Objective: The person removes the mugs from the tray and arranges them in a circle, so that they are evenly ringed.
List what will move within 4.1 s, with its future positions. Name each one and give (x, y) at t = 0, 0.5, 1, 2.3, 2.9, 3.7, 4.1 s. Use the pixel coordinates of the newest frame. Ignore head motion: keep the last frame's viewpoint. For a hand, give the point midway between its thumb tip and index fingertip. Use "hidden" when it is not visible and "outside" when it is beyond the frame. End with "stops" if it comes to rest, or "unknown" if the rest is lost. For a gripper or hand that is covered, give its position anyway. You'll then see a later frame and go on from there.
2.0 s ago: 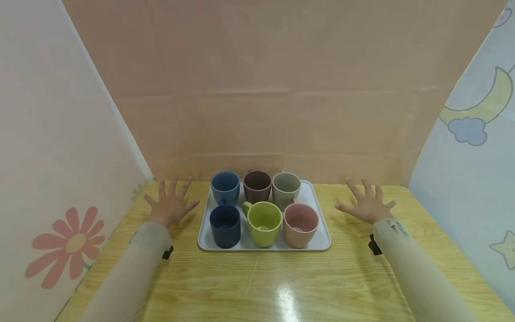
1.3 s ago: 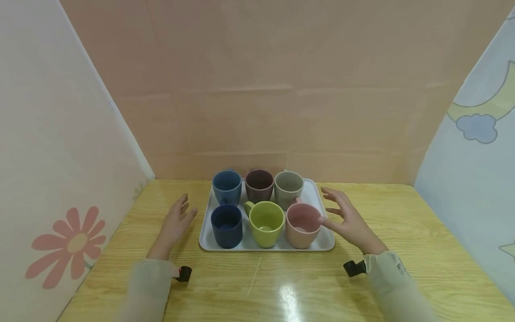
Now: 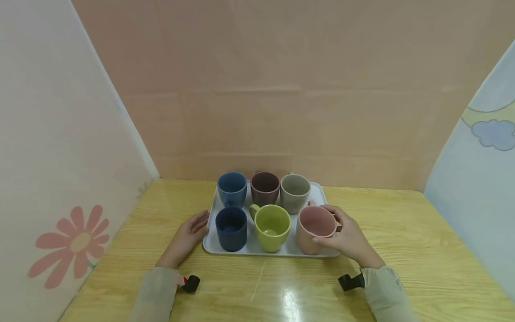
pink mug: (315, 229) (338, 214) (359, 200) (376, 189) stops
right hand: (321, 226) (346, 208) (369, 192) (389, 180) (339, 185) (304, 187) (302, 188)

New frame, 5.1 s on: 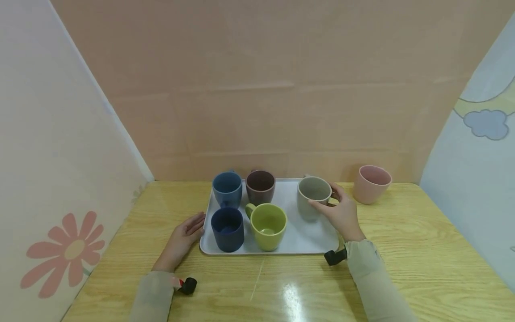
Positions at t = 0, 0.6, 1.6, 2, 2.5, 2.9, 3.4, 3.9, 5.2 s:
light gray mug: (313, 197) (346, 195) (352, 197) (352, 196) (346, 197) (346, 197) (346, 197) (346, 197) hidden
yellow-green mug: (268, 226) (268, 226) (268, 226) (268, 226) (268, 226) (268, 226) (268, 226) (269, 226) (355, 196)
right hand: (323, 192) (357, 189) (364, 192) (367, 190) (341, 182) (290, 213) (276, 223) (277, 225) (370, 195)

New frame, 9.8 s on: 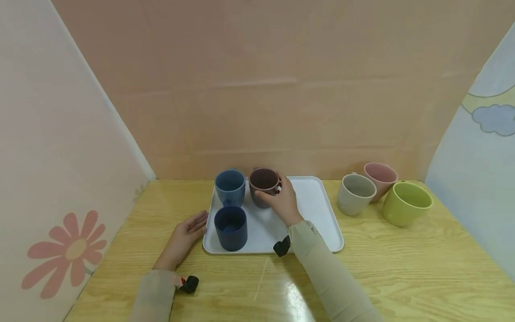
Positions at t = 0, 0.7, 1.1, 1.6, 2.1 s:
mauve-brown mug: (264, 187) (268, 193) (273, 199) (294, 209) (331, 215)
right hand: (269, 182) (274, 189) (279, 195) (302, 204) (343, 210)

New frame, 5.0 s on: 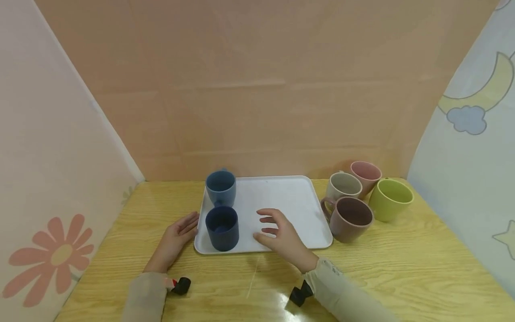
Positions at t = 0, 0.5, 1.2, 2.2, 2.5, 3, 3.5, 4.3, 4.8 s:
navy blue mug: (222, 228) (222, 228) (223, 228) (261, 225) (286, 222) (334, 224) (383, 225) (397, 236) (386, 240)
right hand: (259, 225) (230, 226) (225, 227) (265, 224) (293, 221) (346, 223) (399, 223) (414, 235) (401, 240)

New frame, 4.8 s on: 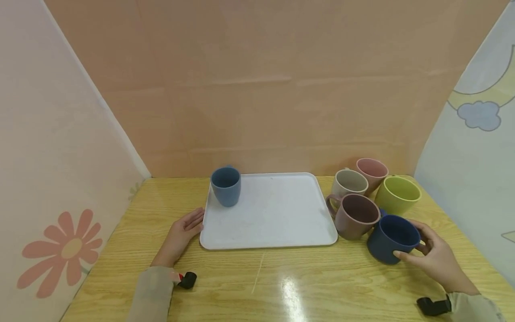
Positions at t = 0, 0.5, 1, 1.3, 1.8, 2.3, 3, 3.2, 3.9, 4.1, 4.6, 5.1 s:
steel blue mug: (226, 186) (226, 186) (226, 186) (226, 186) (226, 186) (226, 186) (225, 186) (226, 187) (239, 192) (250, 194) (286, 194) (339, 195)
right hand: (407, 238) (404, 238) (403, 207) (356, 196) (284, 189) (243, 186) (228, 181) (229, 181) (242, 184) (256, 185) (295, 185) (350, 184)

